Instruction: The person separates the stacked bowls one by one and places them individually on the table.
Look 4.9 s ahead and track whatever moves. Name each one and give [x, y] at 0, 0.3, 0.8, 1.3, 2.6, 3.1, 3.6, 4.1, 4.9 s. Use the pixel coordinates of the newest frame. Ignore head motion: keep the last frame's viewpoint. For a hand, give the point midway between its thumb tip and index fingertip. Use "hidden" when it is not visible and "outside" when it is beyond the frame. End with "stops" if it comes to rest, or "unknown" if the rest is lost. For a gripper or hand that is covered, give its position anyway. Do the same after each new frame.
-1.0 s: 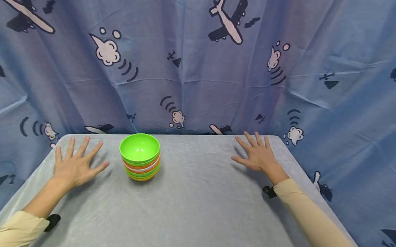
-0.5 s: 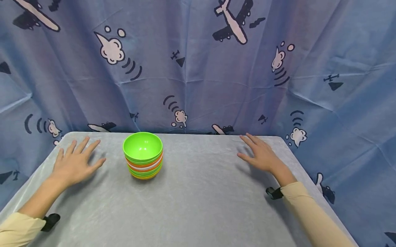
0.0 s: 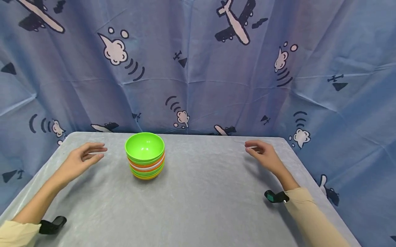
green plastic bowl: [145, 148] [145, 148] [145, 148] [145, 148] [145, 148] [145, 147] [145, 147] [146, 145] [154, 133]
left hand: [112, 149] [121, 147] [132, 146] [140, 148] [145, 148] stops
right hand: [251, 146] [243, 144] [228, 142] [209, 140] [168, 144] [159, 146] [157, 146] [158, 144] [169, 133]

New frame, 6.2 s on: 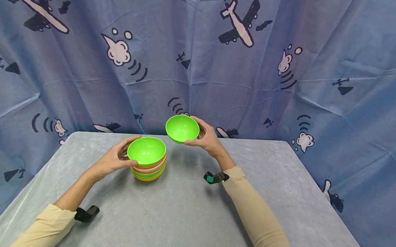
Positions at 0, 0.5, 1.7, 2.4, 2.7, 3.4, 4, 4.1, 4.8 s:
green plastic bowl: [183, 129] [183, 135] [184, 145] stops
right hand: [194, 130] [197, 134] [195, 142] [201, 139] [207, 135] [205, 139] [197, 140] [195, 141] [181, 146]

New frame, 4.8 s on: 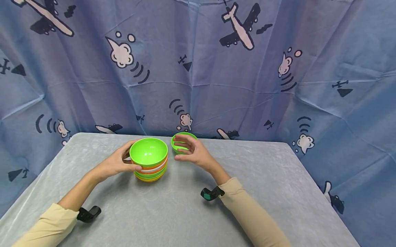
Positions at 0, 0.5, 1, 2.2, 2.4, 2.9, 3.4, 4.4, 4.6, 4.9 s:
green plastic bowl: [148, 152] [148, 152] [149, 152] [149, 151] [149, 150] [154, 143] [170, 135] [201, 134] [206, 135] [212, 136]
right hand: [182, 146] [170, 149] [164, 149] [161, 149] [163, 148] [168, 141] [183, 134] [212, 133] [218, 134] [223, 136]

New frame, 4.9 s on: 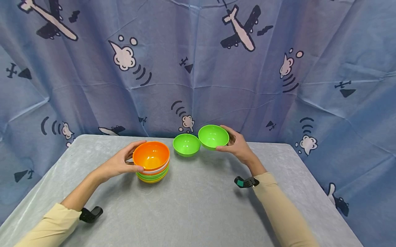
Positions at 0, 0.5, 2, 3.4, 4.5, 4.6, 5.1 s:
green plastic bowl: [213, 137] [216, 139] [218, 148] stops
right hand: [225, 137] [228, 138] [226, 144] [232, 138] [213, 141] [211, 141] [201, 142]

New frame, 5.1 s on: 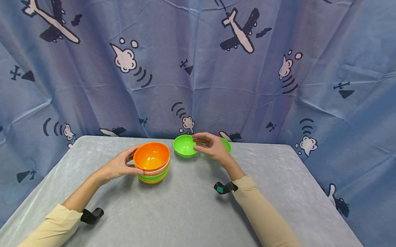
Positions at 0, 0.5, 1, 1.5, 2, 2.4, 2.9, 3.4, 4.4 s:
orange plastic bowl: [152, 157] [152, 157] [152, 157] [152, 157] [151, 157] [151, 157] [152, 157] [154, 152] [176, 141]
right hand: [201, 142] [188, 145] [180, 147] [175, 150] [168, 153] [164, 154] [163, 155] [166, 150] [187, 139]

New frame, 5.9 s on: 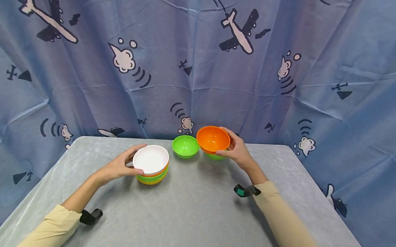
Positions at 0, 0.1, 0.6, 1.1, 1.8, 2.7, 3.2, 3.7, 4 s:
orange plastic bowl: [213, 140] [216, 139] [234, 138] [246, 144] [249, 150] stops
right hand: [224, 139] [226, 139] [243, 139] [256, 143] [259, 150] [263, 151] [269, 149] [262, 149] [256, 149]

